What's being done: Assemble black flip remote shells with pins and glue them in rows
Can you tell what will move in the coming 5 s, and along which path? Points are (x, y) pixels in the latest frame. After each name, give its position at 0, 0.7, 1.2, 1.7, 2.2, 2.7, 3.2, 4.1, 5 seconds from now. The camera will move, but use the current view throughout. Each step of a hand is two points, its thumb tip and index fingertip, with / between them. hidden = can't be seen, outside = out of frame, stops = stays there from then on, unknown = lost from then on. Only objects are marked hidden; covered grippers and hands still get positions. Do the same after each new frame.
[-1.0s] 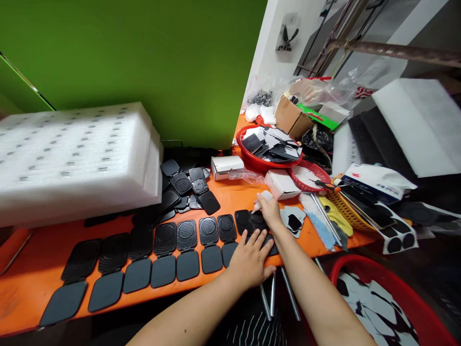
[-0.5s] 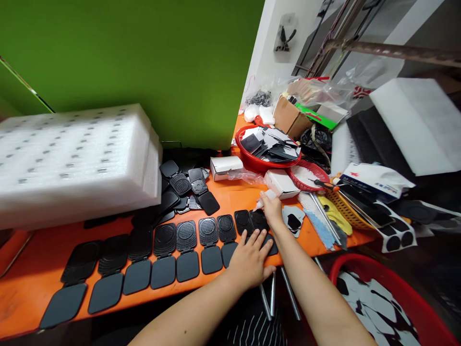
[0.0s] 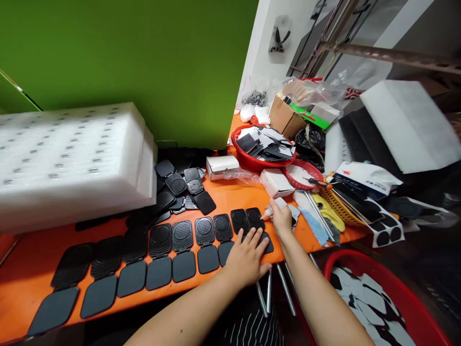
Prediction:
small white glue bottle: (275, 207) (276, 206) (257, 208) (260, 208) (258, 204) (249, 200) (244, 200) (238, 211) (229, 204)
right hand: (271, 199)/(269, 206) (271, 197)/(269, 204) (251, 203)/(250, 210) (255, 201)/(253, 208) (255, 196)/(253, 202) (244, 193)/(243, 201) (239, 195)/(239, 203) (231, 207)/(233, 214) (224, 197)/(223, 205)

